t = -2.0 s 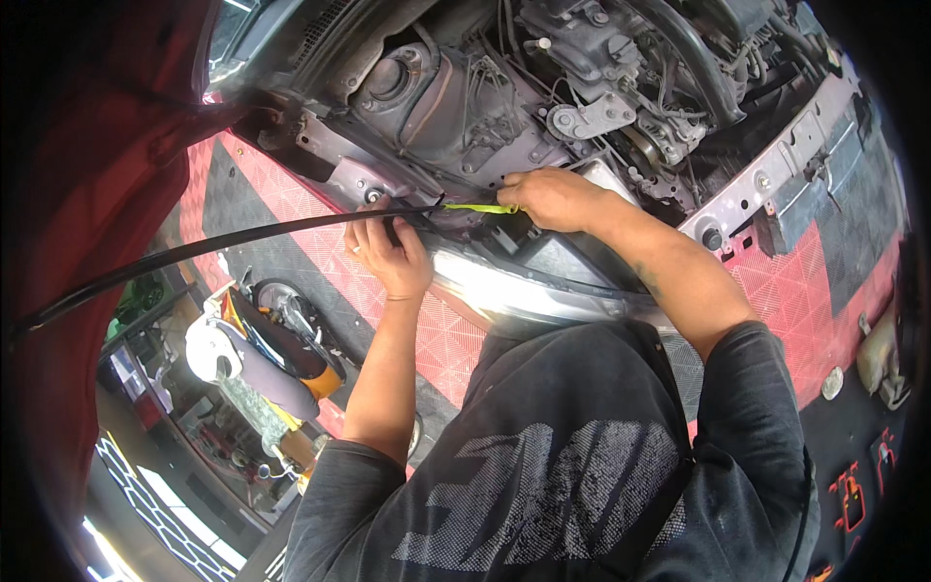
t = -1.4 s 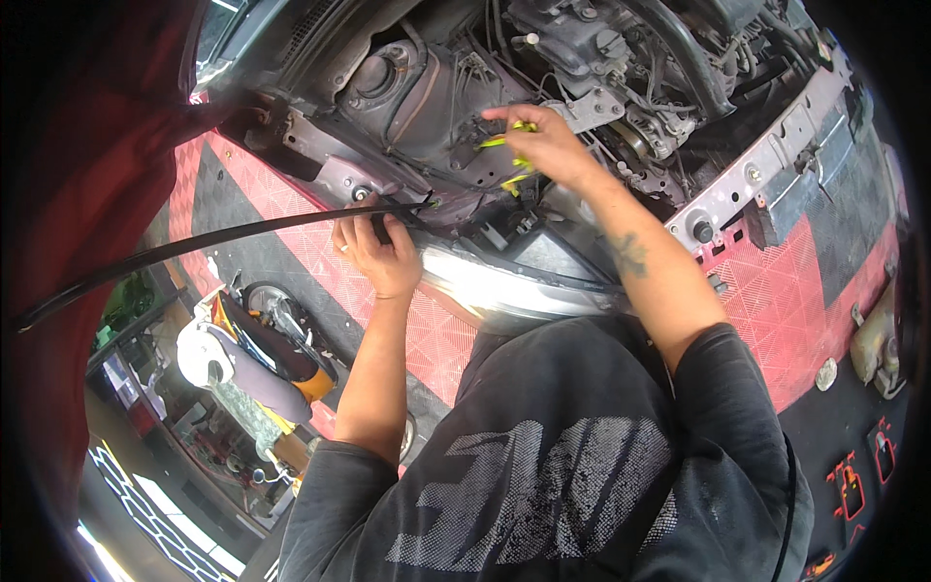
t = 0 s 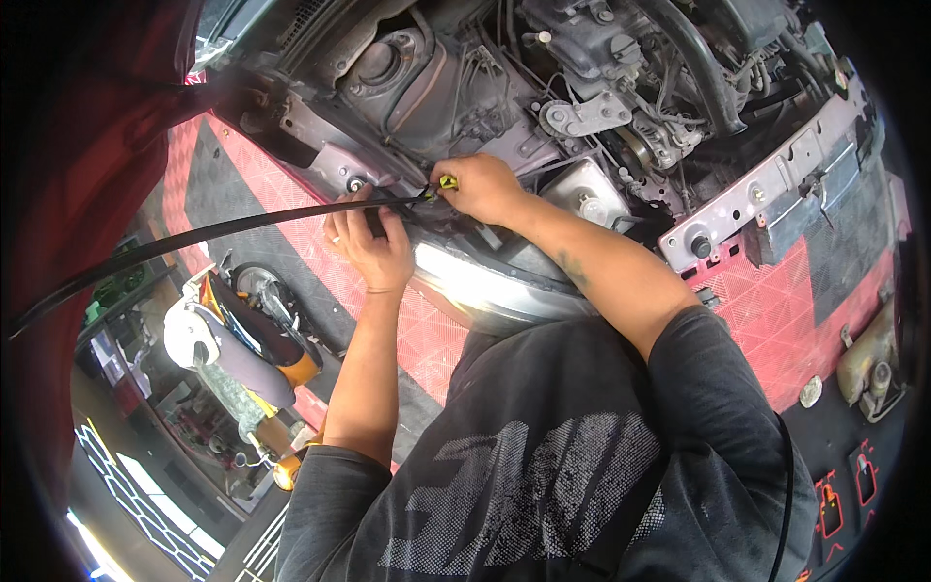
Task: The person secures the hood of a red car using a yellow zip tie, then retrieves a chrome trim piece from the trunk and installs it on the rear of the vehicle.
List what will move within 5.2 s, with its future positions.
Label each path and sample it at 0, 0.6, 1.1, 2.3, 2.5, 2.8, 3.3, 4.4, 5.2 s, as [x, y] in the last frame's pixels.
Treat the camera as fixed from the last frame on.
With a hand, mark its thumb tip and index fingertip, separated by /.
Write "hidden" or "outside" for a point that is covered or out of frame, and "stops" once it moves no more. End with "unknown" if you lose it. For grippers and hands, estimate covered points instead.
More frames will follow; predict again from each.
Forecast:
crumpled yellow tape strip: [448, 183] [441, 195] [430, 205] [464, 178] [452, 189] [448, 182] [452, 178] [442, 181] [443, 184]
left hand: [386, 211]/[369, 188] [386, 210]/[370, 187] [387, 209]/[370, 189] [392, 207]/[379, 196] stops
right hand: [445, 193]/[439, 185] [435, 208]/[430, 195] [432, 211]/[431, 197] [445, 195]/[433, 175] [454, 204]/[448, 191] [441, 201]/[442, 192] [430, 204]/[440, 195] [437, 201]/[441, 190] [439, 197]/[440, 180]

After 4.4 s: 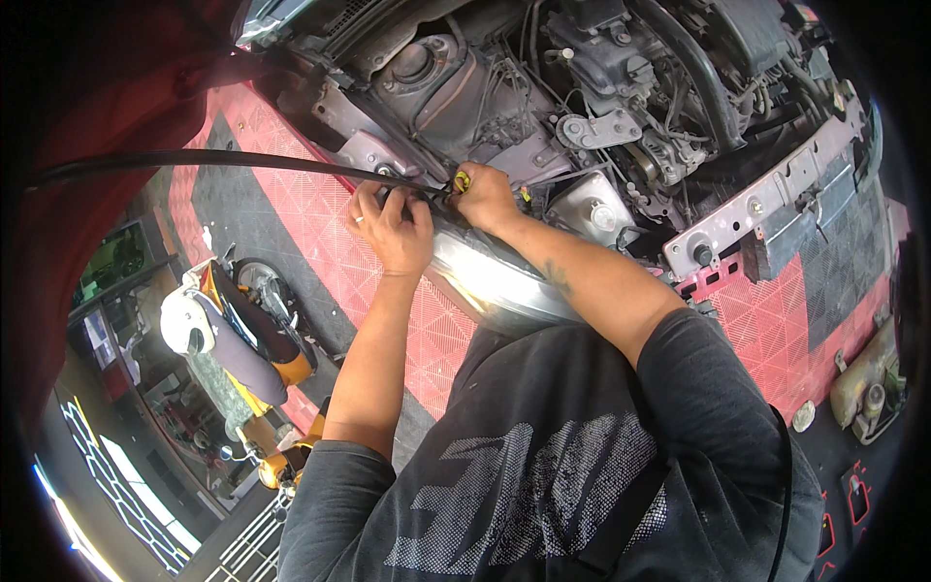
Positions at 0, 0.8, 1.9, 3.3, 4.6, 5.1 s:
crumpled yellow tape strip: [461, 182] [462, 184] [461, 190] [461, 190] [458, 201] [462, 190]

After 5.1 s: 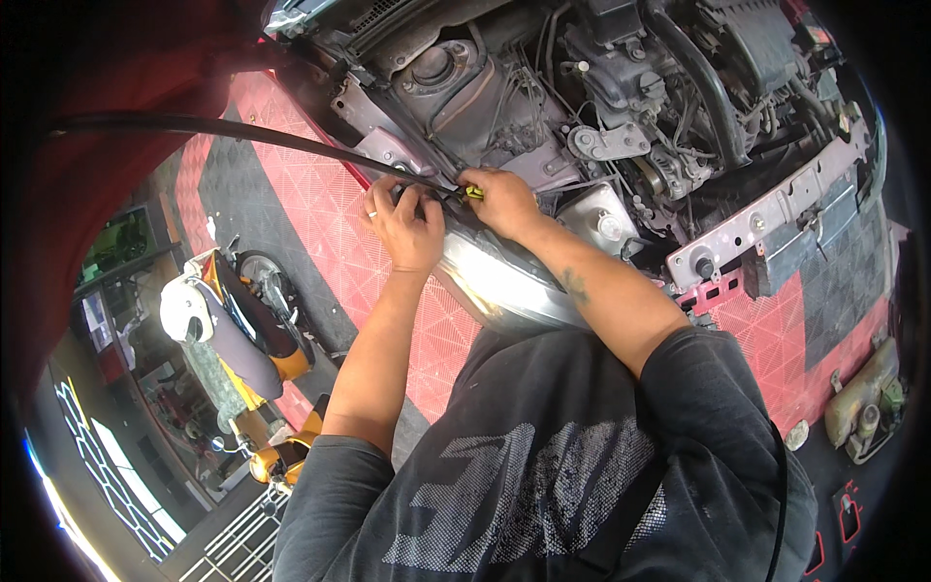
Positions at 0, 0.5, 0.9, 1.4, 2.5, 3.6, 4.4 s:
crumpled yellow tape strip: [474, 192] [462, 194] [459, 195] [456, 196] [463, 184] [477, 179] hidden
right hand: [472, 200]/[465, 184] [474, 204]/[454, 193] [467, 201]/[454, 196] [449, 200]/[443, 178] [458, 201]/[458, 186] [463, 190]/[462, 184] [484, 192]/[485, 185]

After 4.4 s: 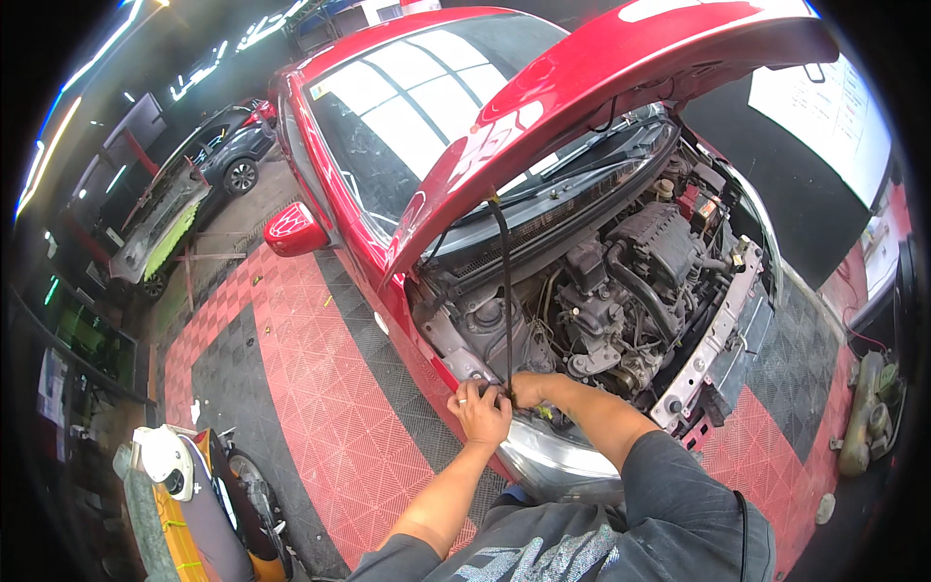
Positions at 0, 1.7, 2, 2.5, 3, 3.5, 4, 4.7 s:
crumpled yellow tape strip: hidden [636, 425] [634, 439] [624, 464] [615, 470] [620, 445] [540, 214] hidden
left hand: [503, 398]/[499, 392] [466, 267]/[463, 267] [473, 208]/[481, 198] [487, 208]/[480, 194] [478, 204]/[475, 189] [478, 208]/[476, 196] [493, 230]/[512, 225] [494, 231]/[513, 237]
right hand: [518, 406]/[516, 402] [636, 403]/[635, 413] [636, 420]/[633, 426] [623, 439]/[622, 439] [615, 447]/[614, 446] [618, 423]/[610, 420] [499, 207]/[505, 189] [515, 189]/[510, 174]

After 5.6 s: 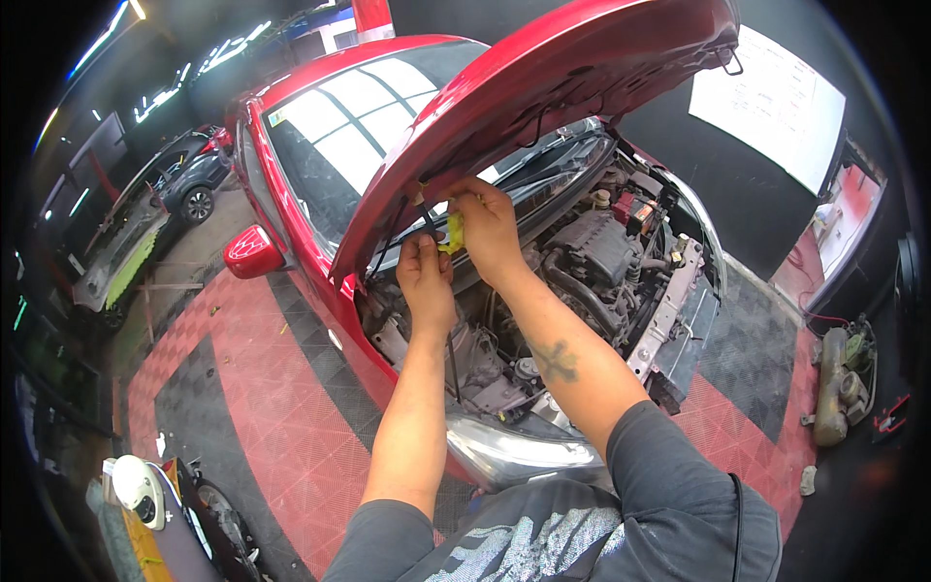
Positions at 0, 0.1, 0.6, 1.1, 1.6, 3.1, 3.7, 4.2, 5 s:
crumpled yellow tape strip: [454, 233] [455, 223] [484, 238] [510, 284] [455, 183] [500, 267] [557, 414] [600, 419] [617, 418]
small yellow tape piece: [419, 198] [419, 198] [419, 198] [419, 198] [419, 198] [419, 198] [413, 193] [405, 208] [371, 233]
left hand: [424, 235]/[438, 239] [424, 235]/[437, 239] [438, 257]/[423, 243] [504, 315]/[495, 294] [425, 234]/[431, 219] [492, 284]/[486, 268] [426, 190]/[406, 195] [411, 188]/[400, 196] [363, 235]/[361, 235]
right hand: [460, 196]/[447, 189] [460, 193]/[446, 187] [500, 213]/[497, 211] [505, 245]/[490, 254] [425, 189]/[416, 188] [504, 240]/[500, 248] [547, 403]/[536, 403] [594, 405]/[585, 406] [612, 407]/[604, 407]

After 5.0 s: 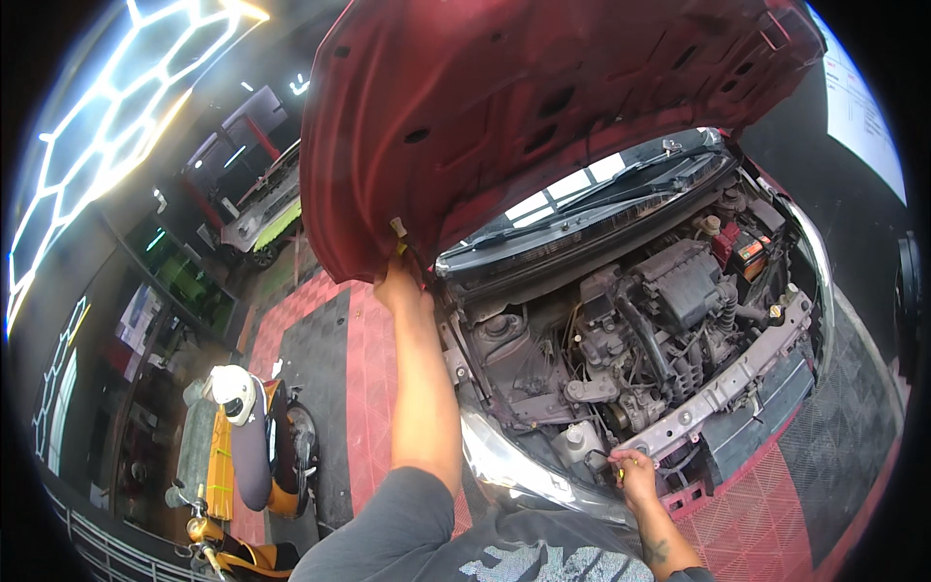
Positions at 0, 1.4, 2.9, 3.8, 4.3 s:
crumpled yellow tape strip: [620, 473] [600, 483] [548, 470] [561, 488] [569, 485]
small yellow tape piece: [400, 247] [422, 234] hidden hidden hidden
left hand: [392, 249]/[393, 248] [403, 238]/[407, 235] [404, 239]/[396, 228] [409, 228]/[406, 224] [426, 280]/[431, 280]
right hand: [621, 459]/[612, 455] [600, 469]/[592, 465] [559, 434]/[550, 461] [573, 452]/[564, 475] [571, 458]/[562, 453]

